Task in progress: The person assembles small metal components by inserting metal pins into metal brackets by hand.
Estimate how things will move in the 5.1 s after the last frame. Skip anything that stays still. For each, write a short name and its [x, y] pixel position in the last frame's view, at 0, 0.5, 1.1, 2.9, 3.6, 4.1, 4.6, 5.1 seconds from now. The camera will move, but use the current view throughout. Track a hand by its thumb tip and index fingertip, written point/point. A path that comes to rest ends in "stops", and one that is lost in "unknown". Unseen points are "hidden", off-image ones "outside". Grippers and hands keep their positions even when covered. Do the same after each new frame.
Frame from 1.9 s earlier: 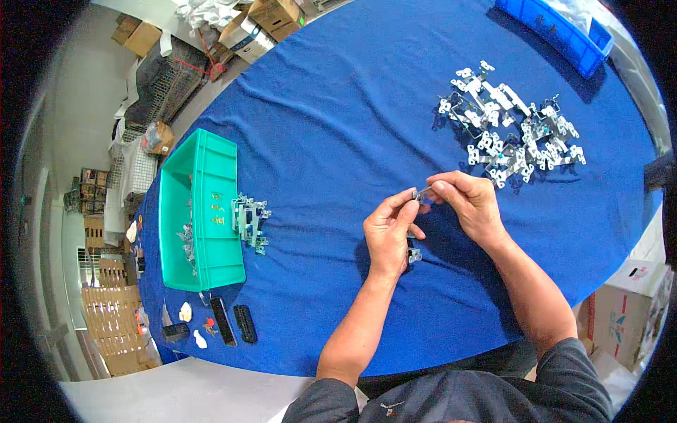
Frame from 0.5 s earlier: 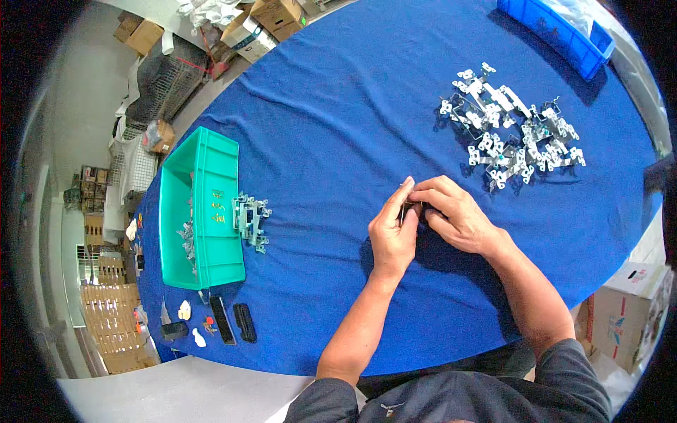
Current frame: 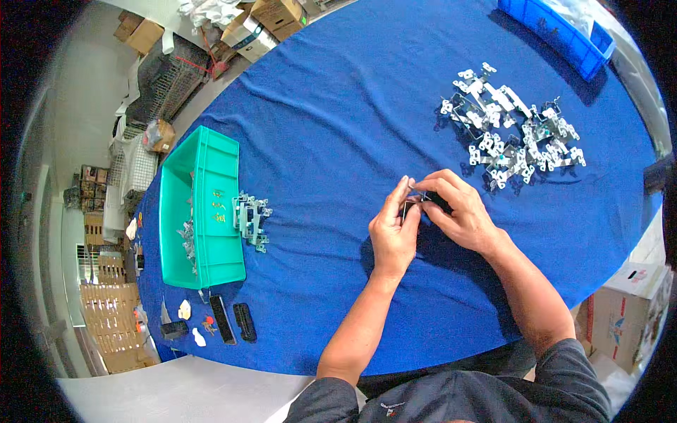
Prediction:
thin metal pin: [413, 189] [430, 166] [421, 193] [420, 191] [410, 189] [415, 179] [422, 179] [425, 178]
left hand: [415, 207]/[405, 179] [417, 204]/[399, 174] [409, 200]/[409, 187] [407, 198]/[408, 185] [416, 203]/[412, 180] [418, 210]/[395, 169] [402, 198]/[389, 167] [375, 193]/[379, 174]
right hand: [427, 207]/[421, 191] [438, 189]/[436, 178] [429, 200]/[430, 194] [430, 196]/[430, 190] [430, 200]/[428, 187] [432, 207]/[422, 191] [430, 195]/[431, 190] [429, 197]/[431, 187]

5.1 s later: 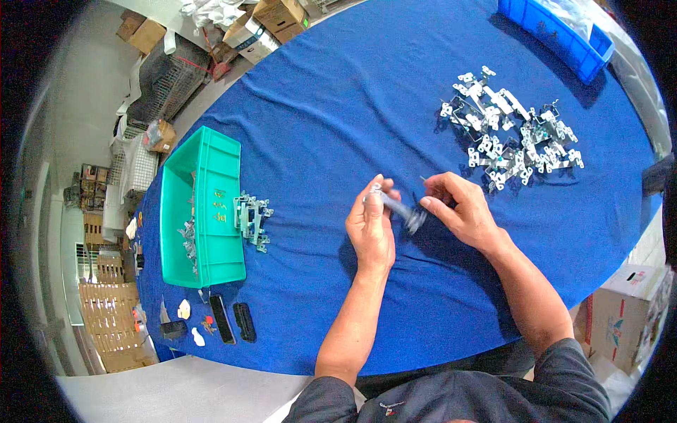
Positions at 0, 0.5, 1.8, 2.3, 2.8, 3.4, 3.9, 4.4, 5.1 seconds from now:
silver metal bracket: [398, 207] [405, 220] [413, 221] [416, 220] [417, 221] [405, 219] [408, 219] [413, 219] [408, 223]
thin metal pin: [424, 180] [423, 186] [414, 186] [416, 183] [434, 163] [419, 188] stops
left hand: [375, 194]/[379, 176] [403, 197]/[402, 181] [422, 207]/[414, 186] [423, 207]/[418, 184] [420, 207]/[423, 192] [403, 200]/[405, 183] [406, 203]/[409, 185] [413, 203]/[416, 186] [411, 207]/[408, 177]
right hand: [428, 198]/[431, 189] [435, 189]/[429, 183] [430, 196]/[427, 179] [434, 191]/[425, 190] [440, 180]/[435, 178] [433, 194]/[430, 187] stops

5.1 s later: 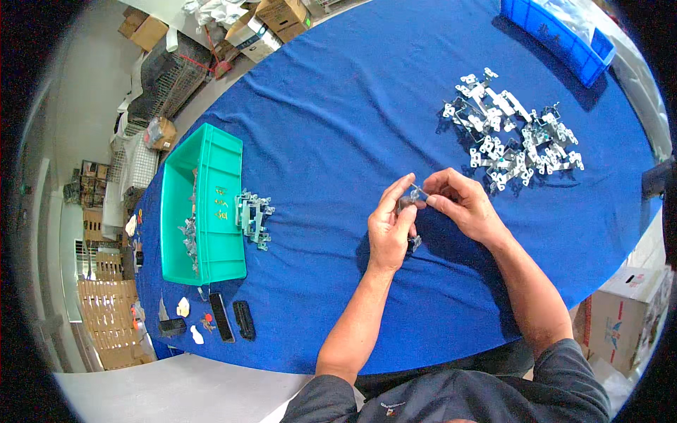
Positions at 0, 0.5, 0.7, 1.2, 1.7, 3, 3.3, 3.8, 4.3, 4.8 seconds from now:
thin metal pin: [420, 190] [429, 193] [432, 194] [426, 186] [429, 191] [432, 167] [427, 184] [428, 187] [421, 193] [414, 178]
left hand: [413, 206]/[410, 177] [416, 207]/[419, 191] [420, 207]/[429, 195] [406, 199]/[409, 183] [413, 203]/[416, 186] [421, 206]/[427, 194] [410, 200]/[413, 186] [416, 204]/[419, 186] [413, 206]/[410, 181] [419, 210]/[416, 178]
right hand: [432, 197]/[427, 186] [432, 204]/[419, 187] [433, 203]/[421, 185] [438, 185]/[432, 184] [431, 196]/[431, 187] [437, 188]/[431, 175] [440, 185]/[433, 180] [437, 190]/[435, 184] [429, 202]/[425, 185] [429, 213]/[422, 193]

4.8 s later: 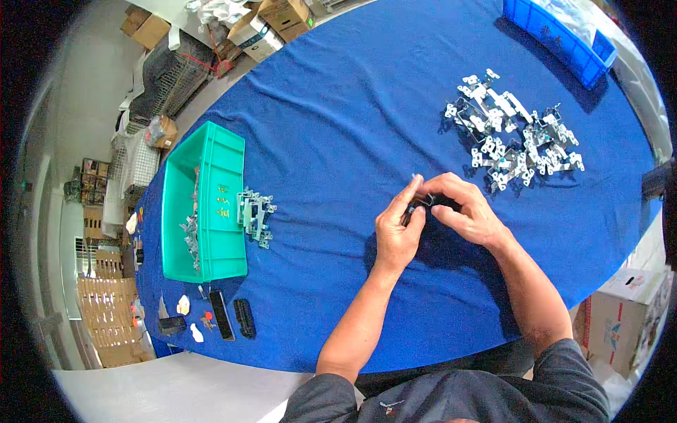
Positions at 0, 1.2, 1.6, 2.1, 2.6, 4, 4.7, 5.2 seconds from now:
silver metal bracket: [413, 214] [407, 214] [411, 214] [413, 214] [416, 221] [417, 224] [416, 228] [415, 191]
thin metal pin: [416, 178] [421, 192] [424, 195] [436, 185] [448, 176] hidden [442, 186] [447, 176]
left hand: [420, 209]/[418, 178] [412, 200]/[414, 184] [414, 204]/[415, 182] [421, 212]/[427, 192] [417, 203]/[419, 185] [421, 210]/[429, 191] [423, 210]/[420, 186] [379, 199]/[380, 170]
right hand: [431, 212]/[424, 192] [432, 201]/[427, 189] [431, 203]/[426, 183] [429, 206]/[419, 184] [442, 182]/[438, 163] [429, 206]/[420, 182] [430, 203]/[430, 171] [440, 181]/[438, 172]

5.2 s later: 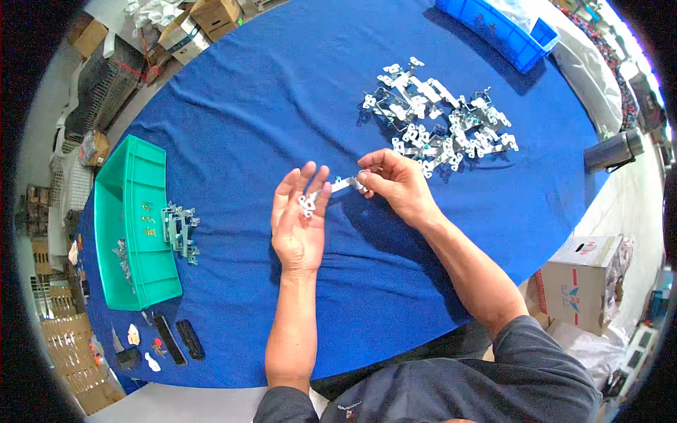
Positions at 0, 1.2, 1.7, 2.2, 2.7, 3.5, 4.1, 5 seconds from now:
silver metal bracket: [334, 188] [333, 213] [339, 217] [338, 215] [340, 217] [340, 216] [338, 218] [345, 219]
thin metal pin: [368, 169] [359, 173] [353, 177] [345, 178] [354, 188] [354, 183] [353, 180] [358, 188]
left hand: [296, 201]/[296, 170] [326, 188]/[333, 174] [340, 193]/[343, 176] [338, 192]/[341, 178] [341, 193]/[346, 178] [341, 196]/[346, 180] [336, 193]/[340, 179] [348, 199]/[353, 184]
right hand: [360, 175]/[358, 166] [368, 175]/[357, 168] [366, 178]/[357, 172] [361, 190]/[351, 176] [357, 197]/[355, 180] [366, 173]/[361, 149] [365, 176]/[355, 172] [356, 194]/[345, 174]

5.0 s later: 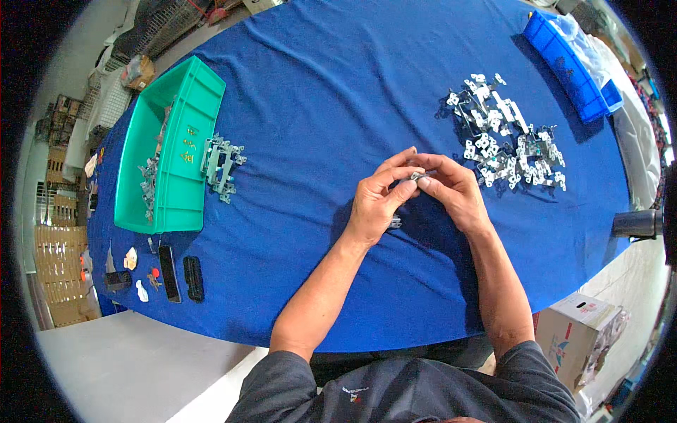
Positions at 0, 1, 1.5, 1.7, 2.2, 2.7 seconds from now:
thin metal pin: [423, 174] [412, 163] [423, 172] [423, 173] [421, 169] [420, 168]
left hand: [413, 182]/[421, 170] [403, 172]/[407, 157] [408, 178]/[416, 164] [411, 181]/[418, 167] [407, 177]/[408, 165] [409, 179]/[411, 164]
right hand: [421, 180]/[414, 158] [423, 179]/[416, 164] [420, 179]/[412, 158] [423, 177]/[416, 155] [435, 168]/[423, 163] [431, 170]/[424, 163]

